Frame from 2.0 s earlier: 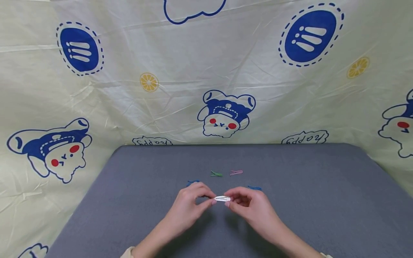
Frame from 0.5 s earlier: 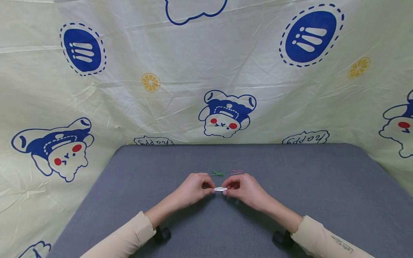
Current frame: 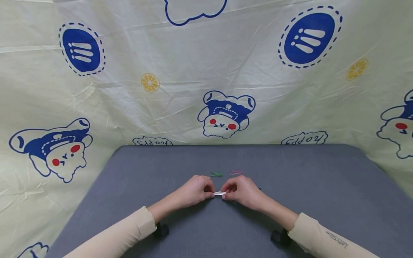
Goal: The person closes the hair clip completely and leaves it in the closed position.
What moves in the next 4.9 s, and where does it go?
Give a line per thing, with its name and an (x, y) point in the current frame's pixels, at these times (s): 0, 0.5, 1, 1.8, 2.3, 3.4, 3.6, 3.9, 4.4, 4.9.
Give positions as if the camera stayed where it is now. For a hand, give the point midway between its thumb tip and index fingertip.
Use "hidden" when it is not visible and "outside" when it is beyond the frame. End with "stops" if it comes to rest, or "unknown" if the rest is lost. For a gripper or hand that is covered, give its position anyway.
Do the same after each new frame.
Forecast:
left hand: (221, 193) (222, 195) (222, 196) (222, 194) (215, 186) (196, 178) (195, 179) (193, 180) unknown
right hand: (229, 194) (230, 195) (231, 196) (230, 193) (226, 187) (209, 177) (208, 178) (205, 178) (203, 179) (203, 181)

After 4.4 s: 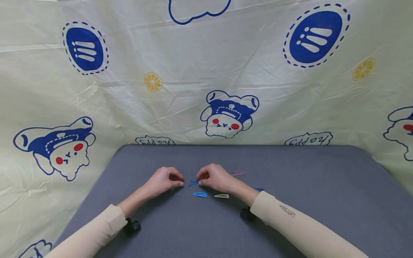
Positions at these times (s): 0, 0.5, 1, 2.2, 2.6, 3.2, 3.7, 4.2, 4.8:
blue snap hair clip: (195, 183) (194, 183) (195, 184) (203, 178) (210, 178) (220, 181) (226, 185) (234, 193) (237, 205)
right hand: (205, 180) (205, 181) (206, 181) (215, 178) (222, 179) (231, 181) (236, 186) (244, 194) (249, 204)

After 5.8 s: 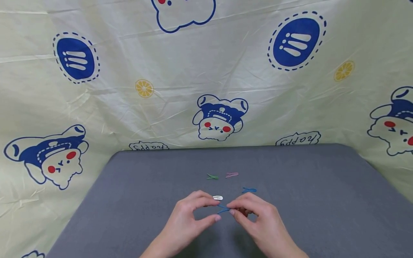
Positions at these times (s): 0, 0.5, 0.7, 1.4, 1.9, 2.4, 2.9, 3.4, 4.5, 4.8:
blue snap hair clip: (225, 209) (222, 207) (222, 206) (221, 209) (221, 210) (221, 214) (222, 211) (225, 209) (232, 198) (234, 195)
left hand: (228, 209) (226, 208) (225, 207) (224, 208) (225, 211) (224, 213) (224, 210) (225, 209) (232, 198) (234, 195)
right hand: (235, 209) (235, 206) (234, 206) (232, 209) (233, 209) (232, 212) (234, 208) (235, 209) (241, 198) (243, 195)

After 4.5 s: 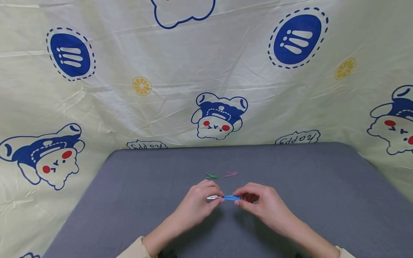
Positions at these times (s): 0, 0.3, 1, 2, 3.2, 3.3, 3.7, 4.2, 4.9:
left hand: (232, 198) (234, 195) (236, 193) (237, 196) (237, 197) (237, 197) (237, 196) (230, 187) (216, 177)
right hand: (241, 198) (243, 195) (245, 192) (246, 195) (246, 197) (246, 197) (246, 196) (242, 187) (230, 180)

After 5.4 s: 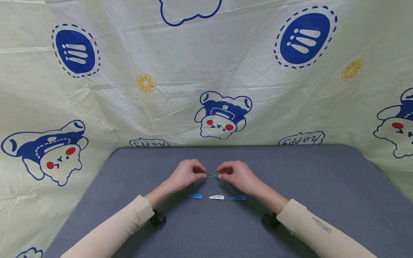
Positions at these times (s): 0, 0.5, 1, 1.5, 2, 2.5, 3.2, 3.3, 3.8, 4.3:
green snap hair clip: (213, 176) (212, 176) (212, 176) (213, 177) (213, 177) (213, 178) (217, 179) (217, 179) (220, 183) (223, 189)
left hand: (213, 173) (211, 175) (211, 175) (210, 175) (209, 175) (209, 176) (213, 178) (213, 178) (217, 183) (217, 189)
right hand: (224, 174) (222, 174) (221, 176) (222, 177) (222, 177) (223, 178) (228, 179) (228, 179) (230, 184) (234, 190)

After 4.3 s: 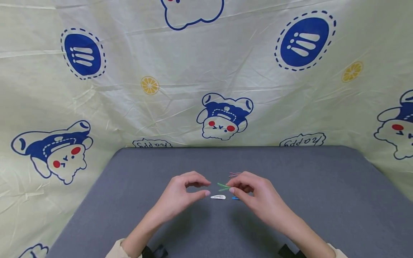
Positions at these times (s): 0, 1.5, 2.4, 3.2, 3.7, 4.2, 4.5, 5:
green snap hair clip: (225, 188) (226, 200) (224, 202) stops
left hand: (218, 188) (230, 201) (228, 201) stops
right hand: (235, 189) (236, 199) (235, 200) stops

